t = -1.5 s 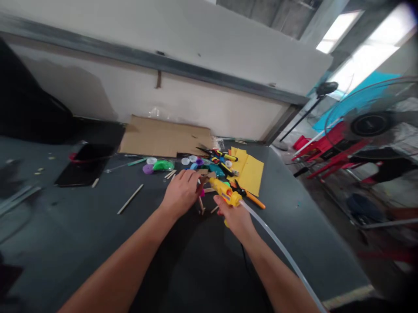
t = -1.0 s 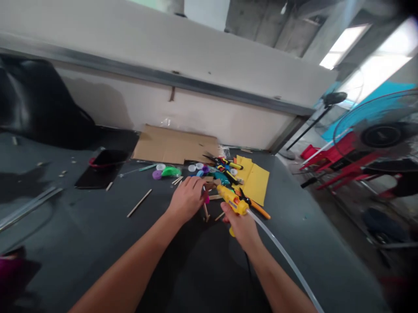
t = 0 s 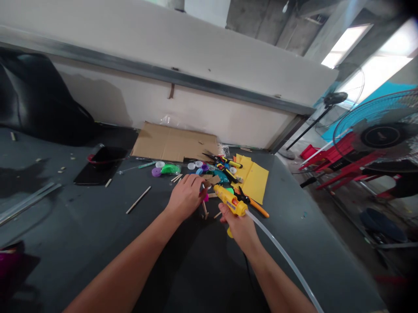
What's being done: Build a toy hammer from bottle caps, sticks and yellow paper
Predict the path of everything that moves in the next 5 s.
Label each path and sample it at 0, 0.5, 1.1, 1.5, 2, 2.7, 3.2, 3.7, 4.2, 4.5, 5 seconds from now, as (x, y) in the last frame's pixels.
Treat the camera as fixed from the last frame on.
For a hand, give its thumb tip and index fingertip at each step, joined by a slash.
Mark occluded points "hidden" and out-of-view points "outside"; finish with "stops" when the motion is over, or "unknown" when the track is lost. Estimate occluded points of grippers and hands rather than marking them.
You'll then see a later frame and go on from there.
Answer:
right hand: (220, 203)/(221, 212) (236, 196)/(229, 206) (237, 196)/(230, 204) (236, 196)/(229, 205) (233, 197)/(226, 206) (230, 198)/(224, 207) (222, 202)/(221, 213) (222, 201)/(221, 212) (219, 204)/(219, 211) (220, 202)/(221, 210) (226, 200)/(224, 210)

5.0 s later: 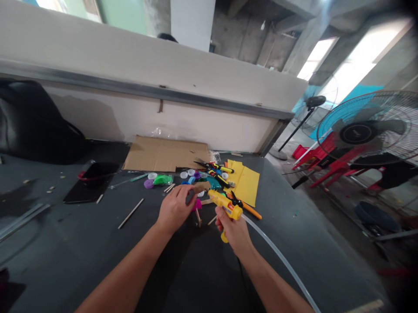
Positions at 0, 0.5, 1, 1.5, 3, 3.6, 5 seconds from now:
yellow hot glue gun: (225, 206) (246, 204) (224, 209) (219, 209) (248, 205) (225, 210) (223, 210)
small brown cardboard strip: (201, 187) (197, 185) (200, 190) (203, 190) (185, 177) (197, 187) (197, 188)
left hand: (194, 195)/(194, 190) (191, 194)/(189, 189) (194, 196)/(194, 191) (195, 198)/(198, 191) (181, 186)/(178, 185) (189, 195)/(188, 188) (189, 195)/(189, 188)
right hand: (217, 206)/(217, 216) (246, 193)/(240, 200) (217, 209)/(213, 220) (209, 214)/(209, 218) (251, 194)/(242, 202) (223, 206)/(216, 218) (218, 208)/(211, 219)

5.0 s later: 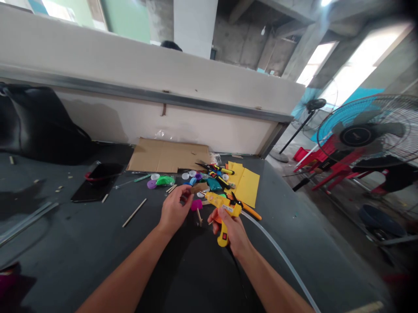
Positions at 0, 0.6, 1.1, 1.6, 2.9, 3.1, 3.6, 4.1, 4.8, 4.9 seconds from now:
yellow hot glue gun: (223, 209) (230, 208) (235, 207) (238, 203) (238, 208) (241, 208) (245, 203) (236, 206) (248, 203) (248, 204)
small brown cardboard strip: (199, 188) (198, 185) (196, 185) (177, 192) (152, 205) stops
left hand: (191, 194)/(191, 188) (192, 194)/(190, 189) (192, 193)/(189, 189) (170, 196)/(169, 193) (148, 207)/(140, 206) (146, 192)/(145, 188) (234, 214)/(221, 228) (245, 222)/(241, 232) (250, 221)/(246, 230) (251, 221)/(247, 229)
right hand: (219, 207)/(212, 218) (231, 203)/(222, 211) (239, 198)/(230, 203) (242, 198)/(232, 203) (241, 199)/(233, 205) (245, 197)/(236, 202) (251, 189)/(239, 195) (237, 201)/(229, 209) (254, 216)/(251, 222) (262, 216)/(258, 222)

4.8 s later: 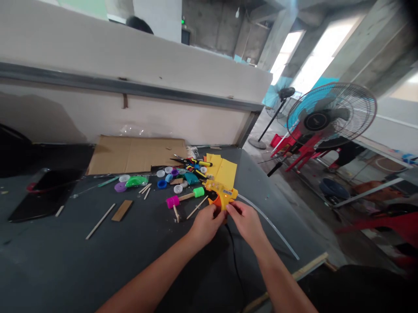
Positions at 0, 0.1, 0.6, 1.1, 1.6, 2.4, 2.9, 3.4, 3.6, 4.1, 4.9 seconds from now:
yellow hot glue gun: (221, 194) (221, 194) (221, 193) (216, 193) (216, 194) (208, 191) (207, 191) (202, 191) (201, 189) (216, 199) (249, 184)
left hand: (224, 211)/(221, 219) (225, 211)/(222, 218) (226, 215)/(224, 214) (223, 209)/(215, 198) (216, 207)/(213, 198) (215, 208)/(213, 197) (215, 208)/(213, 197) (214, 206)/(208, 193) (215, 204)/(208, 192) (234, 223)/(218, 193) (231, 241)/(235, 241)
right hand: (227, 205)/(226, 211) (234, 205)/(232, 210) (240, 202)/(237, 205) (237, 208)/(232, 205) (236, 210)/(235, 214) (233, 207)/(234, 213) (233, 205)/(235, 210) (231, 205)/(230, 204) (238, 209)/(239, 201) (233, 209)/(230, 205) (252, 182)/(253, 186)

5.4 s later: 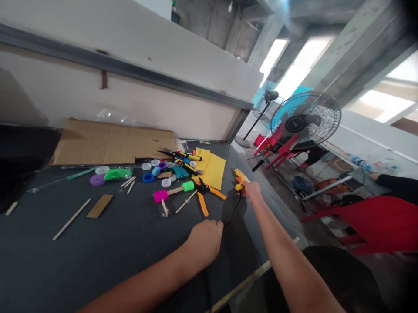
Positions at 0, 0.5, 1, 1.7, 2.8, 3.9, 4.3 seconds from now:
yellow hot glue gun: (241, 179) (233, 175) stops
wide yellow paper sheet: (214, 170) (214, 170) (207, 170) (182, 169) (218, 162) stops
left hand: (218, 233)/(219, 235) (224, 235)/(222, 235) (216, 221)/(214, 229) (184, 169)/(189, 170) (170, 162)/(170, 158) (164, 160)/(168, 161) (160, 158)/(164, 159)
right hand: (240, 180)/(240, 184) (217, 178)/(223, 179) unknown

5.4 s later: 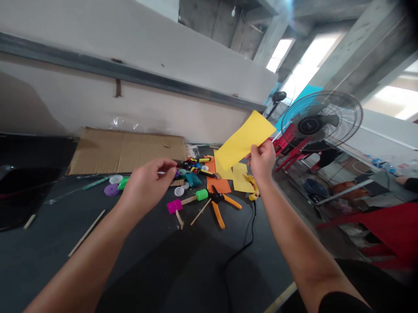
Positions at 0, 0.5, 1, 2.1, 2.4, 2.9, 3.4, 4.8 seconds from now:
long yellow paper strip: (244, 141) (225, 184) (214, 194) (219, 204) (219, 204) (217, 205) (223, 205) (214, 204)
left hand: (180, 171)/(180, 168) (202, 208)/(202, 199) (183, 207)/(184, 207) (200, 210)/(194, 212) (201, 207)/(198, 204) (200, 205)/(196, 214) (206, 208)/(199, 214) (211, 199)/(200, 208)
right hand: (253, 147)/(254, 146) (219, 195)/(221, 194) (228, 211)/(232, 187) (230, 199)/(238, 206) (233, 197)/(241, 205) (232, 196)/(242, 203) (233, 196)/(242, 196) (221, 200)/(219, 209)

